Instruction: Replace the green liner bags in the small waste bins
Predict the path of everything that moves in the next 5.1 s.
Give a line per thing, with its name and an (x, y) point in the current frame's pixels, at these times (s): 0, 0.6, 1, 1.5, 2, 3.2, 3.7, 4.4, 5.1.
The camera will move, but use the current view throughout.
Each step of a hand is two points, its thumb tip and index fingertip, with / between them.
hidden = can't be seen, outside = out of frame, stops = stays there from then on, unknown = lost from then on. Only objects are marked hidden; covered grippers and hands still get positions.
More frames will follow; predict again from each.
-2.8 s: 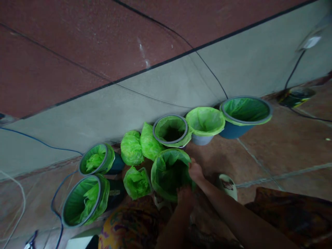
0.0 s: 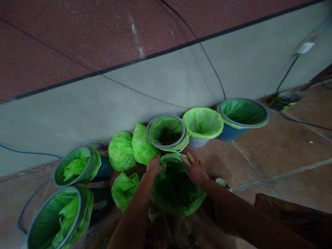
grey plastic bin rim ring: (166, 131) (166, 131) (166, 131) (166, 131) (166, 131) hidden (161, 133) (172, 177) (175, 182)
left hand: (163, 165)/(160, 155) (169, 158)/(168, 156) (165, 162)/(161, 152) (143, 182)/(140, 179) (150, 186)/(149, 179) (151, 183)/(143, 177) (131, 172)/(128, 169) (145, 173)/(147, 171) (149, 182)/(150, 181)
right hand: (188, 168)/(182, 157) (182, 159)/(180, 159) (184, 159)/(184, 154) unknown

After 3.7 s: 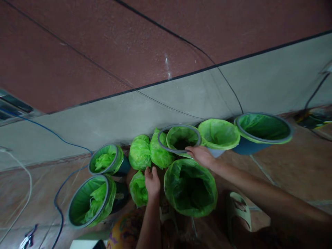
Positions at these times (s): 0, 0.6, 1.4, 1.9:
grey plastic bin rim ring: (179, 139) (186, 179) (189, 185) (189, 186)
left hand: (152, 168)/(149, 166) (163, 172)/(164, 171) (165, 181)/(166, 180) (166, 182)/(166, 182)
right hand: (189, 154)/(187, 154) (209, 186)/(206, 188) (213, 193)/(212, 193) unknown

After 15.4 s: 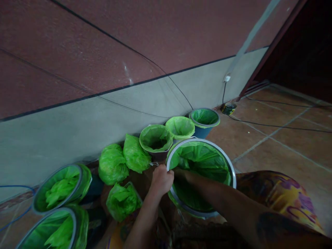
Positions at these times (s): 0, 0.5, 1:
small waste bin with green liner: (201, 179) (201, 179) (192, 182)
grey plastic bin rim ring: (201, 178) (201, 179) (193, 181)

